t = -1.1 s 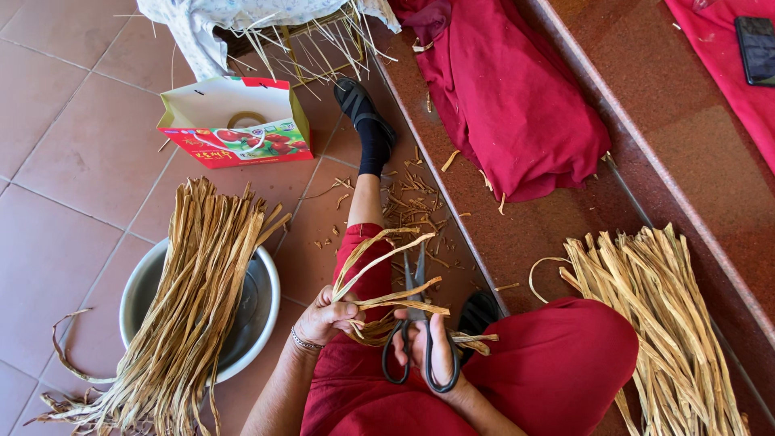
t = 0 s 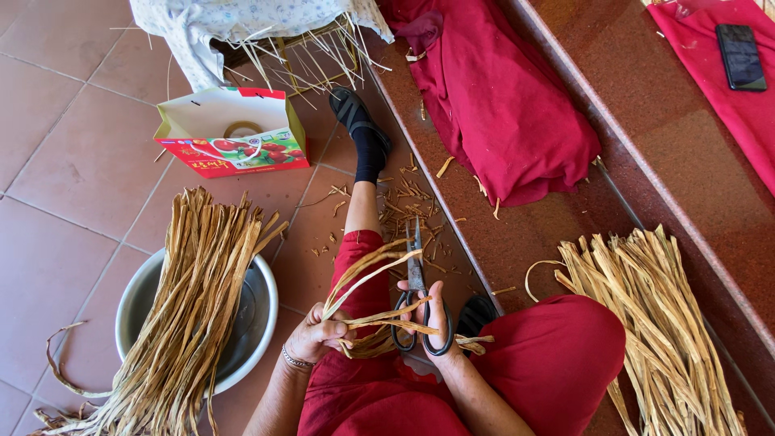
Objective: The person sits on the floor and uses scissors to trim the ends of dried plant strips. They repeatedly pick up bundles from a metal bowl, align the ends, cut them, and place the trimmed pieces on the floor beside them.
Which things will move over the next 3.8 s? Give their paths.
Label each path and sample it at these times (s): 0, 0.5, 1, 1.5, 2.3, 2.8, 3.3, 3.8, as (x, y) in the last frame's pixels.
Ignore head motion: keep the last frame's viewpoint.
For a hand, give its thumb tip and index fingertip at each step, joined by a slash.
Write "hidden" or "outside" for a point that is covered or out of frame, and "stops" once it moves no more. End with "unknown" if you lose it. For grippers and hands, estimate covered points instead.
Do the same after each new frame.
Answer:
black-handled scissors: (418, 288) (447, 277) (489, 233) (486, 239) stops
small bundle of dried plant strips: (349, 333) (348, 331) (354, 308) (343, 303) (597, 278) (720, 406) hidden hidden
left hand: (340, 327)/(348, 336) (329, 306)/(347, 314) (334, 263)/(347, 263) (320, 260)/(334, 263) (474, 309)/(473, 251) (459, 286)/(467, 273) (458, 279)/(465, 268) (456, 111)/(463, 105)
right hand: (444, 284)/(401, 285) (440, 258)/(433, 267) (483, 242)/(496, 212) (446, 243)/(461, 225) (565, 292)/(572, 286) outside outside (615, 374)/(611, 373)

